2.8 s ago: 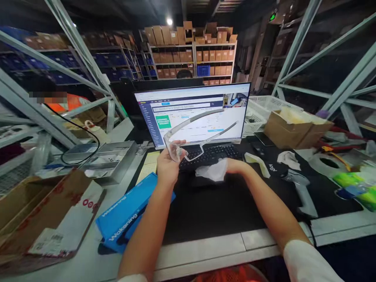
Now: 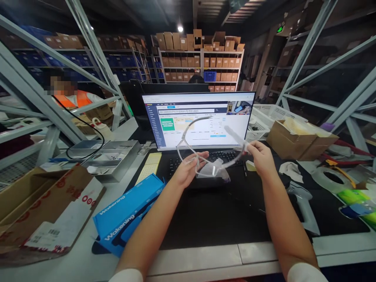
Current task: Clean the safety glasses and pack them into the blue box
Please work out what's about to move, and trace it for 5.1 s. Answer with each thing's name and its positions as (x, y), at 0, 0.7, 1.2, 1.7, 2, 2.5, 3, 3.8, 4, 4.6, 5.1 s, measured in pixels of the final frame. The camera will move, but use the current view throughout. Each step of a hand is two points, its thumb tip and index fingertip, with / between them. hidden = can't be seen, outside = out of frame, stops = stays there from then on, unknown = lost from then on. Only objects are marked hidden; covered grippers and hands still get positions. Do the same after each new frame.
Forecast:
clear-framed safety glasses: (203, 153) (227, 187) (204, 151) (197, 159) (196, 160) (198, 161) (201, 165) (205, 159) (205, 154) (208, 151) (206, 148)
narrow white protective sleeve: (236, 138) (225, 184) (256, 169) (255, 164) (254, 164) (250, 162) (246, 160) (248, 175) (248, 158) (259, 144) (244, 145)
left hand: (200, 159)/(203, 155) (220, 194)/(226, 181) (196, 161)/(192, 152) (186, 161)/(183, 152) (186, 162)/(184, 152) (185, 162)/(186, 153) (189, 165)/(188, 155) (199, 165)/(197, 156) (198, 162)/(194, 152) (202, 163)/(199, 157) (200, 160)/(200, 154)
right hand: (245, 146)/(245, 152) (219, 166)/(219, 170) (246, 148)/(248, 148) (246, 151)/(246, 154) (244, 153)/(244, 154) (243, 154)/(241, 156) (239, 157)/(240, 159) (220, 159)/(225, 160) (221, 162)/(222, 154) (242, 147)/(228, 152) (225, 156)/(213, 155)

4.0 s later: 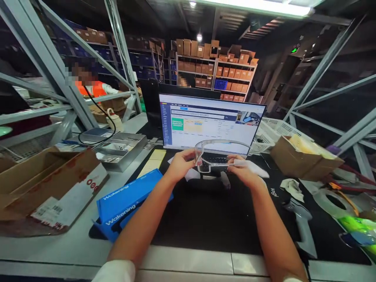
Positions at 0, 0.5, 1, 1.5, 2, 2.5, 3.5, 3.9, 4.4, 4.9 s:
clear-framed safety glasses: (210, 157) (214, 154) (213, 151) (215, 153) (219, 164) (218, 160) (145, 132) (160, 133) (153, 134) (146, 129)
narrow white protective sleeve: (251, 167) (264, 155) (250, 154) (249, 158) (226, 162) (219, 160) (144, 126) (158, 128) (151, 127) (144, 124)
white soft glasses bag: (192, 174) (192, 174) (192, 174) (192, 174) (192, 174) (192, 174) (181, 170) (187, 184) (199, 178) (239, 182)
left hand: (203, 163)/(200, 154) (208, 165)/(204, 159) (207, 161)/(206, 156) (210, 162)/(208, 157) (218, 172)/(213, 163) (211, 168)/(207, 158) (144, 139)/(146, 134) (157, 142)/(159, 137) (153, 143)/(155, 138) (153, 143)/(153, 136)
right hand: (225, 167)/(226, 159) (247, 155)/(233, 158) (230, 161)/(218, 159) (242, 160)/(236, 158) (226, 165)/(219, 165) (248, 158)/(244, 150) (179, 161)/(176, 164) (190, 184)/(191, 182) (208, 172)/(209, 179) (240, 175)/(247, 182)

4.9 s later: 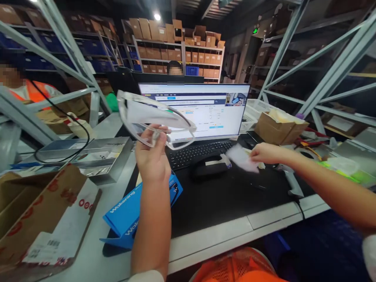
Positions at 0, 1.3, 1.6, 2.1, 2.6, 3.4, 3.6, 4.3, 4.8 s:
clear-framed safety glasses: (154, 120) (209, 139) (211, 141) (221, 149) (234, 172) (227, 150) (222, 150) (225, 155) hidden
narrow white protective sleeve: (152, 114) (214, 131) (214, 136) hidden hidden hidden hidden hidden hidden
white soft glasses bag: (242, 158) (229, 165) (231, 163) (225, 148) (237, 170) (230, 150) (223, 151) (227, 162) (223, 172)
left hand: (169, 133)/(160, 128) (215, 145)/(201, 141) (218, 147)/(201, 140) (224, 153)/(220, 146) (232, 170)/(236, 159) (220, 156)/(222, 158) (216, 153)/(215, 155) (216, 155)/(217, 159) (216, 153)/(221, 154)
right hand: (242, 152)/(249, 157) (225, 151)/(231, 161) (223, 149)/(227, 158) (220, 147)/(223, 155) (236, 170)/(234, 170) (234, 140)/(235, 148) (228, 144)/(230, 152) (231, 144)/(235, 152) (227, 175)/(209, 161)

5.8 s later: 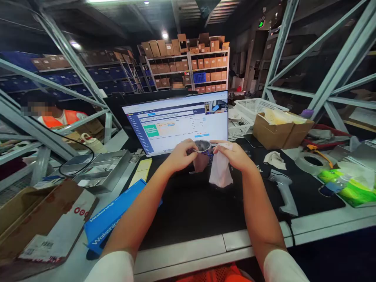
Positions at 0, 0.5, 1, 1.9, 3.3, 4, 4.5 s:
white soft glasses bag: (221, 167) (225, 159) (188, 174) (168, 175) (172, 179) (183, 168) (178, 173)
grey drawstring pouch: (201, 158) (175, 192) (159, 197) (155, 177) (157, 170) (184, 172) (177, 176)
left hand: (195, 153)/(198, 154) (170, 189)/(174, 191) (161, 182)/(162, 180) (154, 166)/(164, 159) (166, 172)/(166, 179) (179, 166)/(183, 164) (178, 169)/(172, 170)
right hand: (215, 145)/(214, 155) (253, 139)/(235, 146) (209, 180)/(194, 175) (172, 176)/(162, 170) (174, 167)/(175, 178) (184, 161)/(185, 166) (184, 173)/(179, 167)

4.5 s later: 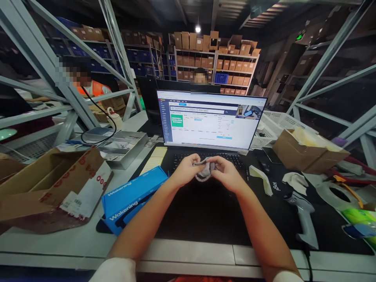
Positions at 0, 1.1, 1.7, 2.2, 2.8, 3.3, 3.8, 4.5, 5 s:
grey drawstring pouch: (203, 172) (186, 200) (245, 149) (233, 181) (207, 187) (208, 192) (206, 192) (211, 191) (202, 188)
black glasses case: hidden hidden (211, 175) (207, 180) (210, 202) (210, 204) (206, 206) (214, 201) (202, 199)
left hand: (206, 166)/(197, 164) (194, 153)/(180, 172) (201, 164)/(201, 171) (193, 185)/(201, 188) (201, 202)/(203, 182) (201, 188)/(203, 186) (204, 208)/(196, 207) (206, 196)/(199, 201) (196, 187)/(198, 188)
right hand: (211, 172)/(205, 164) (190, 199)/(190, 171) (268, 142)/(266, 144) (254, 181)/(253, 180) (223, 184)/(223, 183) (220, 189)/(223, 199) (206, 203)/(206, 207) (230, 189)/(233, 197) (203, 193)/(205, 196)

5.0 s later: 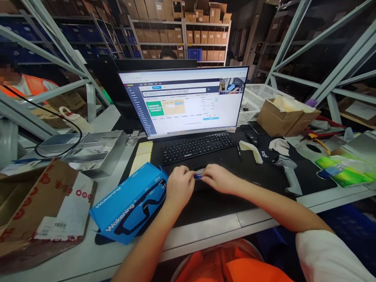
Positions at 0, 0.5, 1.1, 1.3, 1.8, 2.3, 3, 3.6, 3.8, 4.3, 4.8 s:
grey drawstring pouch: (199, 174) (212, 171) (212, 171) (212, 171) (212, 171) (212, 171) (212, 171) hidden hidden hidden hidden
black glasses case: (201, 183) (217, 176) stops
yellow visor lens: (251, 150) (247, 147) (229, 142) (203, 155) (210, 152) (217, 151) (231, 136) (246, 128) (245, 129) (254, 147) (255, 147)
white lens sleeve: (251, 150) (248, 148) (232, 151) (211, 166) (207, 155) (213, 154) (223, 142) (214, 166) (211, 163) (200, 159) (208, 158)
left hand: (193, 174)/(195, 174) (205, 182)/(205, 172) (218, 170)/(207, 146) (216, 153)/(216, 149) (208, 159)/(207, 152) (218, 160)/(212, 147) (208, 160)/(212, 148) (206, 185)/(200, 174) (204, 174)/(201, 172) (210, 168)/(202, 166) (215, 166)/(210, 165)
right hand: (201, 177)/(203, 180) (242, 159)/(238, 156) (229, 152)/(225, 155) (206, 169)/(208, 170) (212, 157)/(212, 145) (216, 157)/(212, 143) (246, 121)/(236, 127) (268, 114)/(253, 118) (267, 115)/(251, 117) (279, 132)/(239, 128) (276, 143)/(239, 133)

